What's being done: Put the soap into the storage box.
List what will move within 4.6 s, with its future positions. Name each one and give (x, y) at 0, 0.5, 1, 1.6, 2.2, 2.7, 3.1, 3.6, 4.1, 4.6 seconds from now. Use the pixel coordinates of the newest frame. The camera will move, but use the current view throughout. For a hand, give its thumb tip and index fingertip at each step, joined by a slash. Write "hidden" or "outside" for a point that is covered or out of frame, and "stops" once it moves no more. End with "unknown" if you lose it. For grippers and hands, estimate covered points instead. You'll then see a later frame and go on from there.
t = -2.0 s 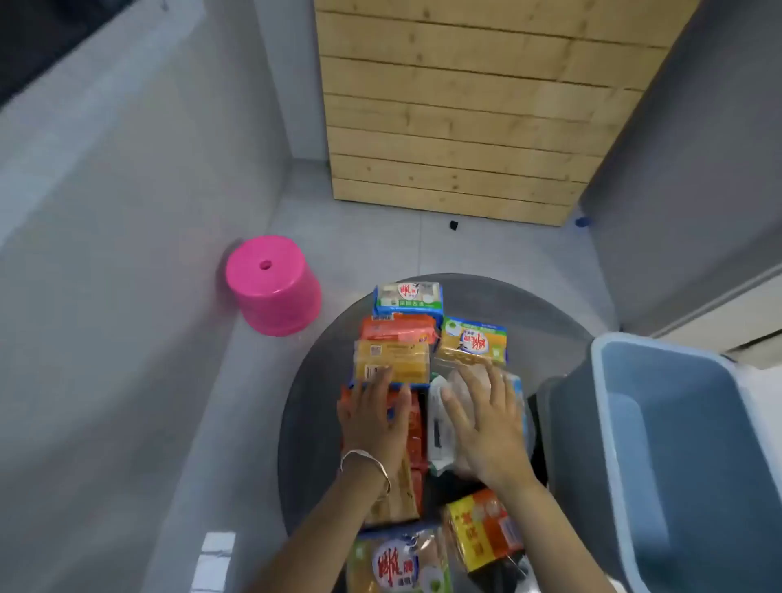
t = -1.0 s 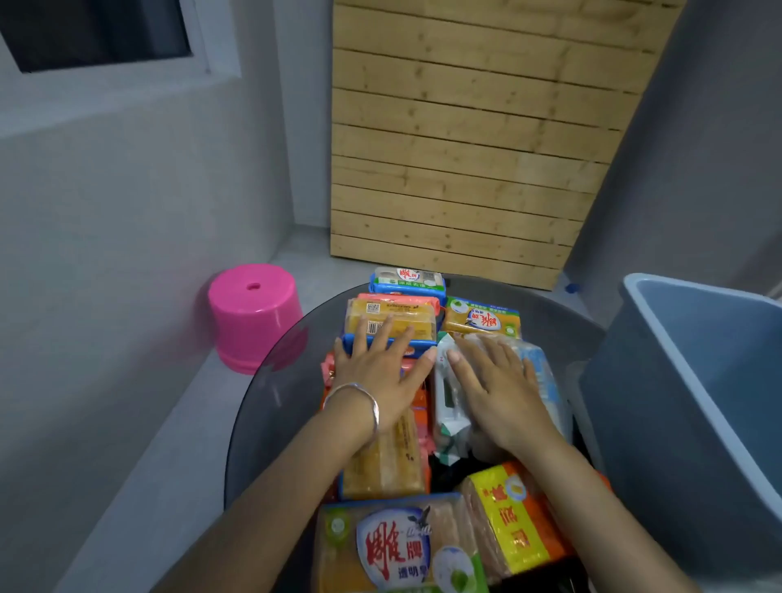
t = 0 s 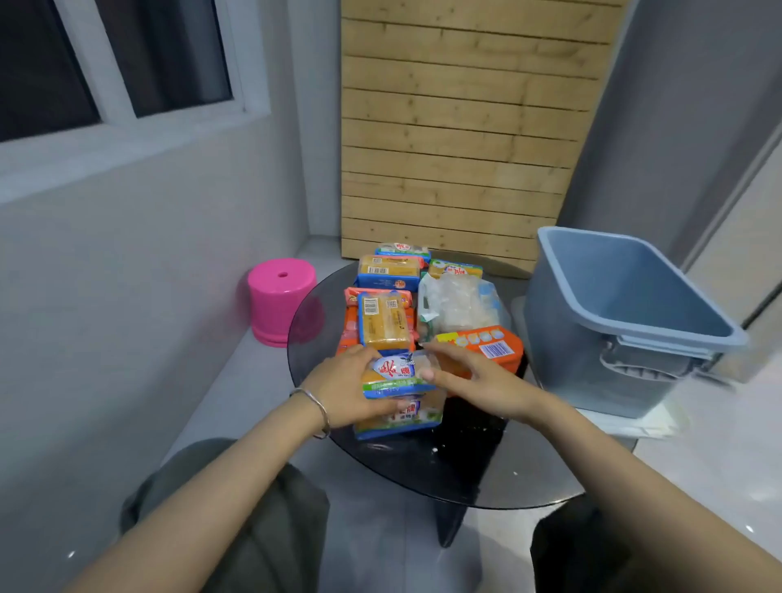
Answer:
yellow and blue soap twin pack: (398, 389) (534, 236) (634, 235) (564, 292) (567, 300) (599, 278) stops
yellow soap bar in blue-edged wrapper: (385, 320) (385, 320) (385, 320) (385, 320) (385, 320) (385, 320) (385, 320) (385, 321) (397, 313) (404, 313)
left hand: (409, 404)/(389, 370) (513, 210)/(529, 247) (567, 208)/(568, 229) (562, 265)/(570, 256) (563, 264)/(567, 254) (528, 239)/(517, 241) (381, 239)/(383, 243) (373, 287)/(371, 293) (399, 307)/(388, 273) (431, 316)/(419, 290)
right hand: (422, 371)/(417, 345) (571, 220)/(523, 220) (645, 211)/(620, 222) (569, 268)/(558, 287) (566, 274)/(554, 288) (577, 211)/(551, 218) (460, 218)/(442, 232) (405, 276)/(397, 297) (430, 272)/(417, 294) (482, 286)/(462, 298)

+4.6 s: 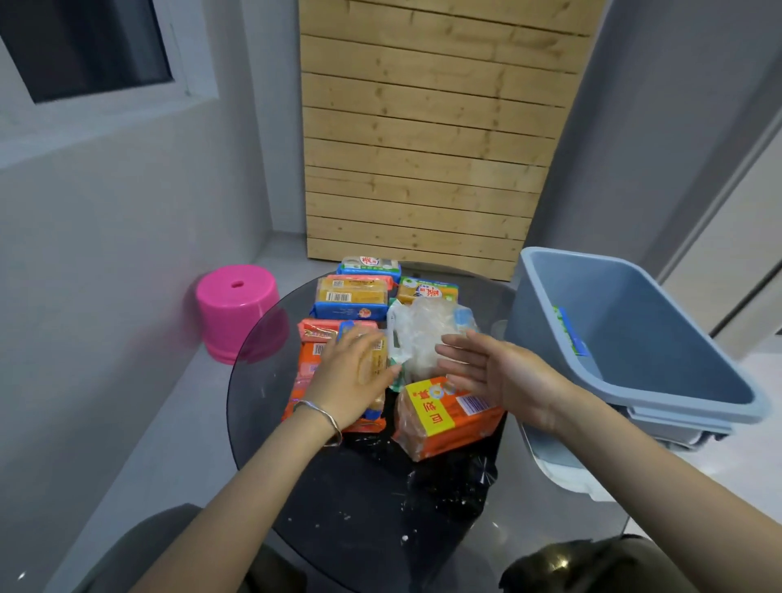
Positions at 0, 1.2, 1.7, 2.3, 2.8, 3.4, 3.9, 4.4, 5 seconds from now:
orange Tide soap pack: (447, 416) (562, 285) (604, 337) (553, 378) (551, 384) (575, 323) (572, 315) (603, 318) (597, 333)
left hand: (399, 364)/(385, 328) (556, 264)/(609, 298) (579, 300)/(553, 281) (563, 307)/(541, 277) (564, 308)/(545, 278) (567, 303)/(560, 273) (559, 305)/(541, 261) stops
right hand: (459, 330)/(436, 341) (625, 222)/(577, 258) (634, 278)/(606, 306) (555, 341)/(546, 354) (550, 367)/(546, 379) (591, 290)/(577, 310) (565, 334)/(556, 272) (597, 339)/(570, 264) (597, 365)/(563, 294)

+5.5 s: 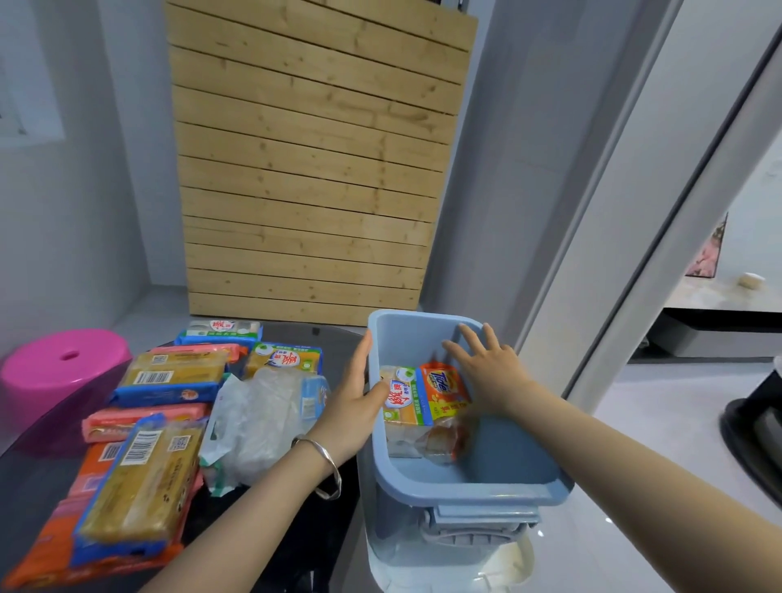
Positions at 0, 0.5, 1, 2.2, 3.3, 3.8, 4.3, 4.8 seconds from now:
yellow soap bar in blue-edged wrapper: (143, 484) (143, 484) (133, 478) (33, 361) (297, 382) (430, 386) (420, 459) (414, 471)
yellow soap bar in blue-edged wrapper: (172, 375) (172, 375) (172, 375) (173, 332) (327, 331) (464, 361) (421, 440) (413, 456)
left hand: (390, 376)/(377, 323) (205, 387)/(210, 363) (150, 462)/(164, 445) outside/(60, 347) (317, 315)/(358, 331) (399, 322)/(399, 325) (388, 372)/(396, 364) (388, 376)/(395, 365)
right hand: (453, 406)/(443, 335) (275, 357)/(270, 325) (145, 433)/(119, 452) (168, 319)/(188, 305) (329, 315)/(335, 315) (452, 326)/(423, 346) (397, 426)/(397, 442) (393, 439)/(393, 457)

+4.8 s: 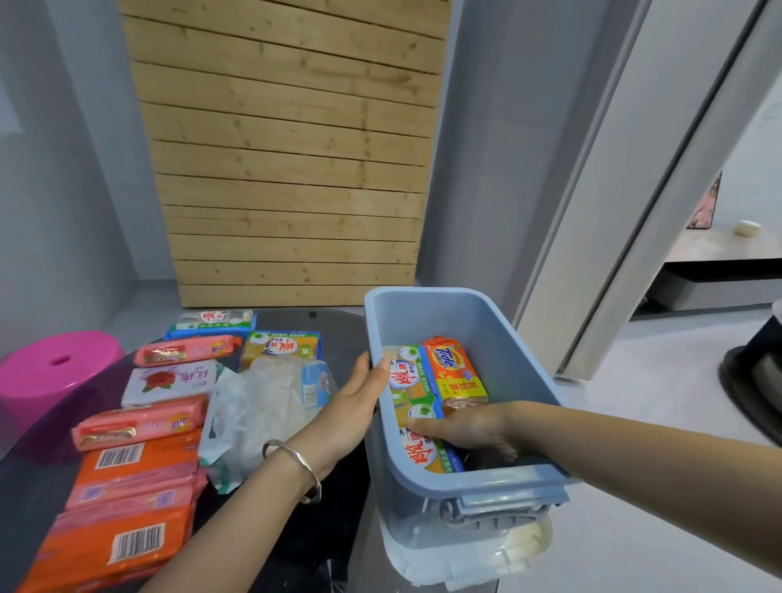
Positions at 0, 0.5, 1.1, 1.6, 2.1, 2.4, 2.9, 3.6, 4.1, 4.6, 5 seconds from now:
yellow soap bar in blue-edged wrapper: (281, 347) (281, 347) (281, 347) (281, 347) (281, 340) (280, 292) (281, 300) (261, 284) (349, 272) (463, 347) (502, 367)
white soap bar in blue-green wrapper: (213, 323) (213, 323) (213, 323) (213, 323) (213, 323) (213, 323) (231, 328) (219, 280) (310, 287) (443, 400) (474, 427)
left hand: (390, 357)/(397, 344) (388, 359)/(395, 347) (173, 321)/(195, 320) (239, 269)/(248, 331) (254, 272)/(261, 315) (239, 235)/(255, 284) (214, 303)/(199, 303) (206, 265)/(204, 278) (301, 229)/(351, 248) (449, 314)/(477, 340) (485, 310)/(450, 332)
right hand: (401, 421)/(402, 439) (422, 388)/(426, 424) (297, 271)/(292, 302) (276, 300)/(315, 332) (290, 298)/(299, 335) (284, 283)/(307, 275) (268, 276)/(304, 269) (254, 247)/(267, 262) (335, 202)/(335, 240) (454, 296)/(444, 317) (506, 326)/(470, 349)

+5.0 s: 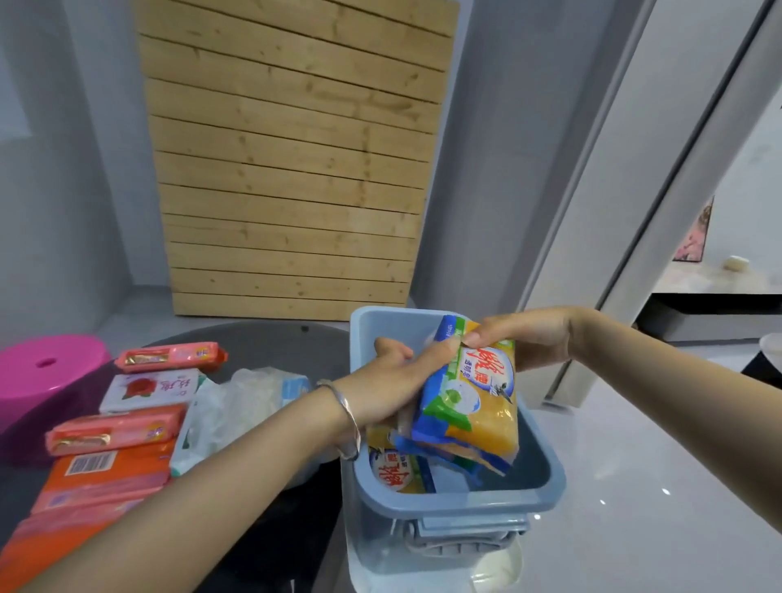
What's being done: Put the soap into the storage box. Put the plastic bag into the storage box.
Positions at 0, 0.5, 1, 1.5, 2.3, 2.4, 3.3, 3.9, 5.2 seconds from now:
yellow soap bar in blue-edged wrapper: (473, 391) (465, 446) (459, 465) (453, 469) (440, 464) (439, 460) (449, 460) (456, 460) (456, 460)
translucent white plastic bag: (248, 412) (248, 412) (248, 412) (248, 412) (248, 412) (248, 412) (248, 412) (267, 432) (429, 322)
left hand: (457, 334)/(427, 354) (384, 377)/(375, 320) (385, 375)/(375, 322) (384, 373)/(377, 322) (382, 370)/(376, 326) (384, 370)/(377, 325) (182, 406)/(192, 387) (189, 438)/(207, 399) (413, 319)/(381, 240)
right hand: (474, 351)/(444, 372) (447, 426)/(426, 424) (434, 443)/(426, 419) (430, 441)/(424, 426) (397, 478)/(430, 476) (407, 479)/(440, 470) (207, 399)/(276, 366) (231, 419)/(303, 377) (433, 331)/(424, 261)

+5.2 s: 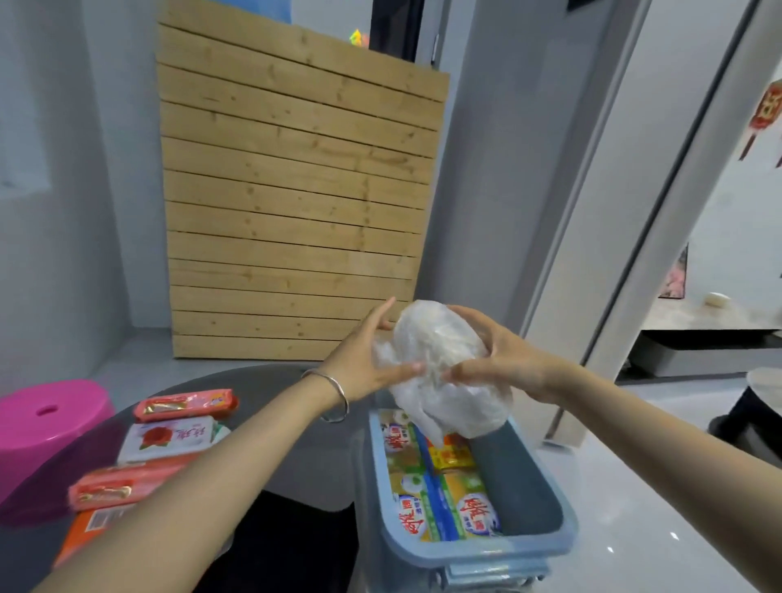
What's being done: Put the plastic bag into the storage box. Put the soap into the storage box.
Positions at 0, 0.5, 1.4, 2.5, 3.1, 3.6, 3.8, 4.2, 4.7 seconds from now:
translucent white plastic bag: (442, 370) (428, 421) (431, 435) stops
pair of orange-pink soap bars: (122, 499) (122, 499) (122, 499) (122, 499) (133, 510) (147, 519) (148, 517) (168, 487) (216, 409)
left hand: (427, 368)/(394, 293) (415, 420)/(404, 354) (406, 416)/(413, 404) (135, 497)/(131, 458) (121, 492)/(111, 484) (95, 509)/(76, 496) (108, 507)/(107, 542) (145, 490)/(129, 451) (239, 459)/(210, 370)
right hand: (447, 380)/(434, 314) (433, 426)/(400, 365) (424, 405)/(420, 448) (184, 438)/(179, 457) (156, 466)/(181, 453) (182, 482)/(217, 475) (161, 506)/(176, 524) (197, 468)/(197, 467) (263, 346)/(198, 388)

